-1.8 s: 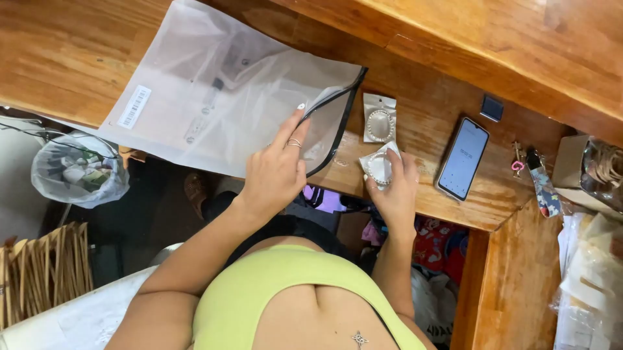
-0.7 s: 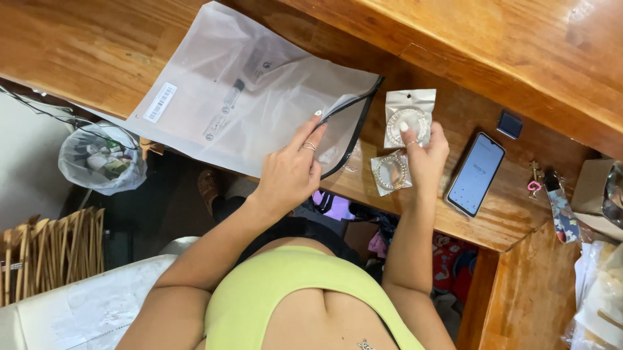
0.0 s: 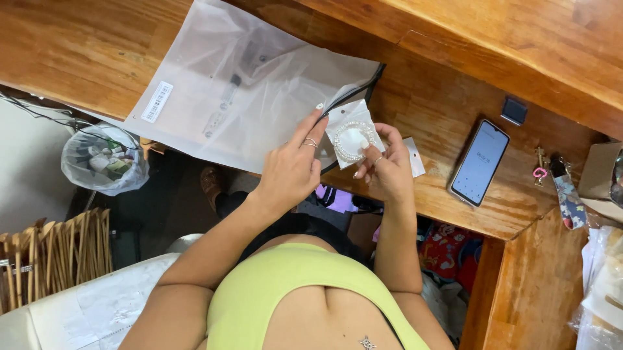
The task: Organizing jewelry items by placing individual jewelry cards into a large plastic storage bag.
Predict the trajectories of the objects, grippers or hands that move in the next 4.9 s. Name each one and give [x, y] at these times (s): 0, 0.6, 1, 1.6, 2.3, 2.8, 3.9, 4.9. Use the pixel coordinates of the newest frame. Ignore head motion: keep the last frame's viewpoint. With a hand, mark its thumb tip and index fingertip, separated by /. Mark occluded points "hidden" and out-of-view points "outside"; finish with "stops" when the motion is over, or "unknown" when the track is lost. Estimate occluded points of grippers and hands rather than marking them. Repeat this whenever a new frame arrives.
packaged pearl bracelet card: [353, 134] [305, 103] [262, 64] stops
packaged pearl bracelet card: [413, 158] [413, 158] [413, 158] [399, 156] [396, 146] [293, 116] [257, 116] [257, 116]
left hand: [306, 161]/[326, 119] [315, 171]/[338, 126] [307, 166]/[326, 116] [307, 157]/[324, 114] [305, 161]/[322, 109] [317, 175]/[339, 120] [310, 156]/[327, 136] [356, 68]/[360, 52]
right hand: [367, 146]/[373, 125] [341, 127]/[336, 105] [323, 121]/[321, 112] [387, 168]/[438, 147] [403, 157]/[436, 143] [340, 121]/[338, 110] [362, 138]/[362, 132] [375, 76]/[369, 78]

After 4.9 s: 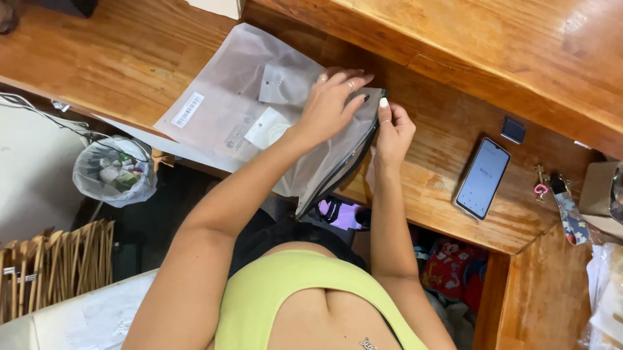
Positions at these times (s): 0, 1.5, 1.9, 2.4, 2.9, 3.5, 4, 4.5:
left hand: [365, 93]/[369, 79] [374, 82]/[381, 82] [368, 215]/[356, 205] [328, 207]/[324, 208] [324, 197]/[325, 197] [323, 207]/[319, 206] [314, 213]/[315, 213] [320, 205]/[314, 207]
right hand: [382, 100]/[376, 102] [328, 203]/[334, 213] [337, 194]/[344, 206] [337, 192]/[337, 201] [333, 192]/[332, 192] [362, 134]/[362, 137] [378, 106]/[375, 100] [369, 124]/[385, 111]

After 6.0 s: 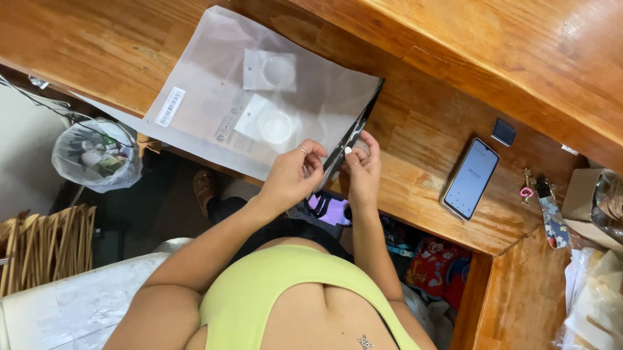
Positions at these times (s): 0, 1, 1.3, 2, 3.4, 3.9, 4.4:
packaged pearl bracelet card: [270, 71] [270, 71] [270, 71] [270, 71] [270, 71] [270, 71] [273, 100]
packaged pearl bracelet card: [267, 123] [267, 123] [278, 113] [391, 134] [389, 124] stops
left hand: [320, 173]/[325, 159] [340, 177]/[351, 169] [332, 173]/[344, 165] [315, 158]/[322, 147] [313, 164]/[326, 129] [328, 180]/[347, 157] [315, 163]/[329, 130]
right hand: [348, 152]/[362, 133] [291, 135]/[296, 110] [285, 136]/[282, 103] [382, 150]/[400, 138] [420, 154]/[423, 152] [293, 118]/[291, 89] [306, 123]/[305, 119]

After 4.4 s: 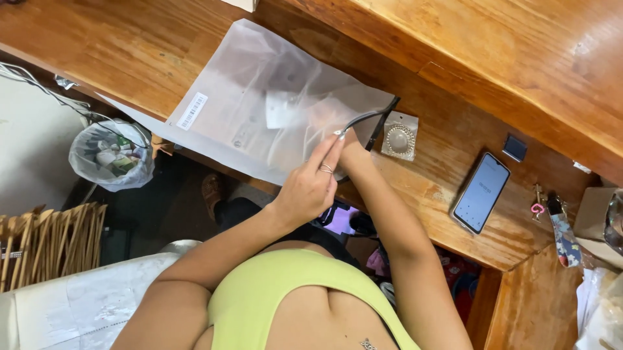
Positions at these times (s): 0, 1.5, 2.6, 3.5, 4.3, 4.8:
packaged pearl bracelet card: [290, 110] [439, 144] stops
packaged pearl bracelet card: [400, 135] [400, 135] [395, 138] [382, 145] [320, 117] [289, 91]
left hand: [328, 171]/[343, 140] [326, 173]/[342, 157] [330, 172]/[342, 149] [323, 172]/[343, 148] [332, 186]/[360, 159] [333, 189]/[362, 163]
right hand: [319, 132]/[318, 128] [421, 156]/[433, 143] [370, 153]/[408, 133] [365, 156]/[402, 134] [340, 140]/[343, 131] [311, 103]/[318, 81]

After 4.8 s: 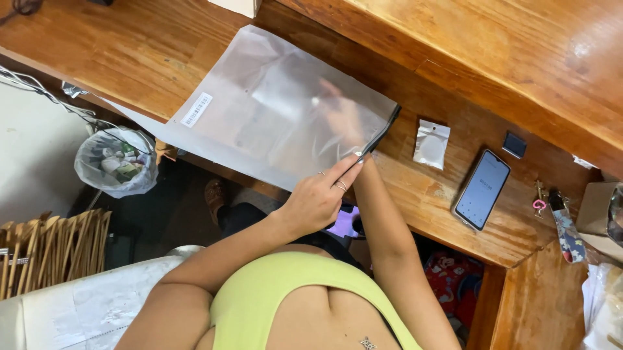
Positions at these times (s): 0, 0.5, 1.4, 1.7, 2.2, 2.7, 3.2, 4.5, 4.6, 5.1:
packaged pearl bracelet card: [431, 144] [435, 138] [408, 149] [338, 141] [306, 125] [263, 122] stops
packaged pearl bracelet card: [287, 92] [279, 74] stops
left hand: [332, 190]/[360, 163] [328, 183]/[347, 166] [326, 176]/[346, 145] [333, 190]/[359, 157] [335, 192]/[364, 156] [342, 196]/[370, 163] [338, 189]/[363, 164] [400, 82]/[400, 83] [402, 82]/[401, 82] [398, 86]/[399, 86]
right hand: [310, 107]/[317, 86] [419, 139]/[423, 131] [393, 173]/[423, 142] [349, 172]/[354, 149] [316, 134]/[316, 114] [329, 154]/[329, 150] [405, 129]/[413, 123] [382, 134]/[385, 132] [371, 152]/[376, 154] [341, 207]/[350, 210]

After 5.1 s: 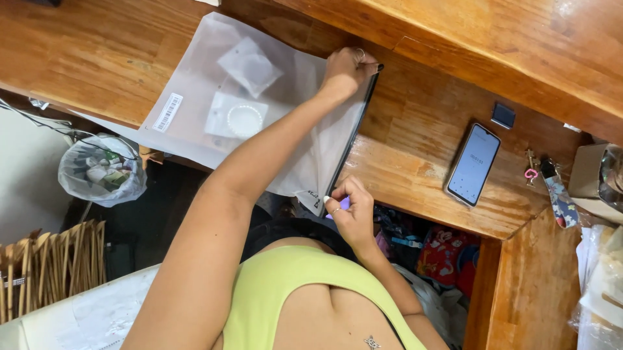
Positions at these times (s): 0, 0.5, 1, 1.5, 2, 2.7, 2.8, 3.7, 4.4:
large translucent zip storage bag: [261, 107] [253, 97] [249, 102] [254, 104] stops
left hand: [378, 66]/[379, 66] [356, 172]/[335, 159] [324, 197]/[318, 191] [310, 202]/[309, 203] [307, 208]/[306, 207] [305, 203]/[303, 201] [309, 201]/[304, 199] [324, 168]/[323, 157] [325, 165]/[336, 150]
right hand: [328, 200]/[338, 203] [336, 186]/[335, 181] [329, 192]/[321, 181] [332, 169]/[327, 170] [364, 126]/[356, 121] [374, 105]/[393, 83] [367, 116]/[385, 100] [336, 144]/[346, 128] [343, 144]/[339, 141]

